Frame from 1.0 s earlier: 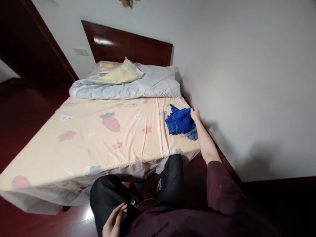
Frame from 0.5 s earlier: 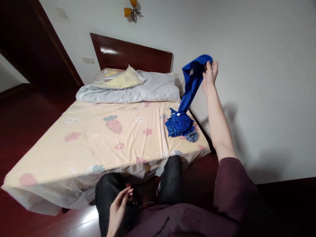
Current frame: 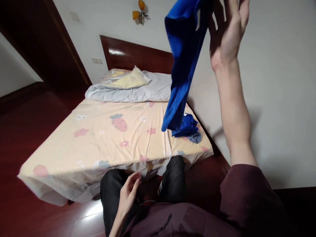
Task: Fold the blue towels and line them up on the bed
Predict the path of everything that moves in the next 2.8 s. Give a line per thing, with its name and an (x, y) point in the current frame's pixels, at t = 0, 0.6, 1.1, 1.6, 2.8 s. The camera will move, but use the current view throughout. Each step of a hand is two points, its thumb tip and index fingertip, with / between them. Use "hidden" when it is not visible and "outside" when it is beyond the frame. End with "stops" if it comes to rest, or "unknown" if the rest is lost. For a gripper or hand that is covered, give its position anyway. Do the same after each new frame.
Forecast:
blue towel: (185, 53) (158, 93) (175, 122) (174, 130) (144, 161)
left hand: (140, 179)/(139, 173) (137, 146)/(137, 142) (141, 153)/(139, 151) (130, 157)/(133, 155) (107, 161)/(110, 160)
right hand: outside (198, 54)/(187, 56) unknown

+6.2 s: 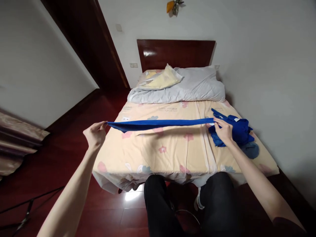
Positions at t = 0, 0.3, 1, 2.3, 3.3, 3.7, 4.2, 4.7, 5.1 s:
blue towel: (160, 123) (162, 129) (161, 146) stops
left hand: (106, 124)/(106, 122) (117, 139)/(121, 138) (119, 165)/(124, 164) (154, 150)/(154, 143) (167, 148)/(166, 140) (161, 148)/(161, 142) (130, 151)/(129, 145) stops
right hand: (215, 123)/(212, 120) (206, 138)/(203, 137) (204, 158)/(200, 159) (160, 149)/(160, 143) (200, 149)/(201, 143) (200, 149)/(201, 143) (200, 149)/(201, 143) (176, 142)/(178, 135) (162, 139)/(162, 134)

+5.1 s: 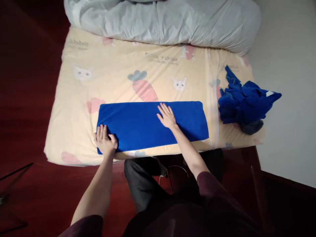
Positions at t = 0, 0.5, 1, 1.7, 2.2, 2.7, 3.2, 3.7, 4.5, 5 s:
blue towel: (153, 125) (153, 125) (153, 125) (153, 125) (153, 125) (153, 125) (153, 125) (153, 125) (159, 126) (160, 133)
left hand: (112, 135)/(106, 125) (113, 134)/(107, 125) (127, 114)/(120, 106) (122, 122)/(113, 115) (128, 142)/(117, 137) (134, 149)/(122, 144) (155, 164)/(153, 156) (161, 147)/(162, 145) (160, 148)/(163, 145) (161, 159)/(165, 161)
right hand: (158, 115)/(158, 106) (193, 108)/(196, 102) (192, 109)/(195, 101) (192, 109)/(194, 100) (195, 118)/(197, 109) (197, 128)/(197, 120) (199, 137)/(200, 134) (161, 110)/(158, 106) (156, 101)/(156, 98) (158, 99)/(157, 96)

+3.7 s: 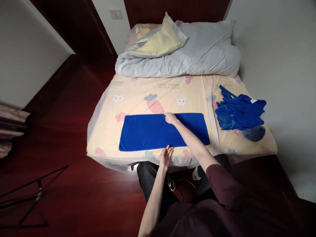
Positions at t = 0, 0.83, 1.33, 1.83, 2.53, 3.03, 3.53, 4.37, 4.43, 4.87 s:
blue towel: (164, 131) (164, 131) (164, 133) (172, 140) (206, 150) (224, 157) (234, 189) (199, 106) (196, 104) (178, 133)
left hand: (165, 148)/(166, 147) (164, 149)/(167, 147) (164, 153)/(167, 156) (146, 152)/(148, 152) (166, 134)/(159, 125) (187, 142)/(168, 131) (192, 186)/(177, 160) (157, 97)/(148, 90) (156, 105)/(149, 97) (164, 149)/(161, 145)
right hand: (166, 118)/(164, 116) (162, 113)/(163, 111) (163, 109)/(162, 108) (178, 114)/(176, 108) (261, 132)/(249, 119) (291, 150)/(273, 133) (311, 178)/(288, 156) (244, 102)/(243, 90) (238, 108)/(236, 97) (197, 149)/(199, 147)

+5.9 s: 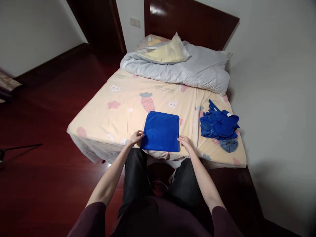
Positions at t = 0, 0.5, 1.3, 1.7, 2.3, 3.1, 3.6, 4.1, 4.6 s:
left hand: (147, 135)/(144, 133) (151, 116)/(151, 116) (151, 110)/(151, 109) (151, 114)/(151, 113) (157, 114)/(155, 108) (156, 140)/(157, 132) (145, 162)/(147, 156) (145, 144)/(143, 142) (146, 143)/(145, 142)
right hand: (177, 139)/(178, 137) (175, 121)/(176, 120) (179, 117)/(180, 117) (176, 117)/(177, 117) (173, 115)/(175, 112) (169, 141)/(168, 134) (189, 161)/(188, 158) (181, 151)/(182, 148) (177, 150)/(178, 147)

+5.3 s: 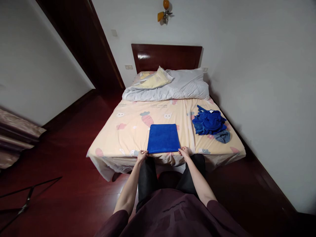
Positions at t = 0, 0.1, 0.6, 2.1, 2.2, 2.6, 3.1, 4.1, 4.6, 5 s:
left hand: (149, 150)/(147, 152) (149, 149)/(148, 150) (150, 150)/(149, 149) (148, 147)/(148, 150) (148, 147)/(148, 150) (149, 148)/(148, 146) (151, 155)/(155, 148) (150, 148)/(152, 147) (149, 150)/(149, 150) (150, 149)/(149, 150)

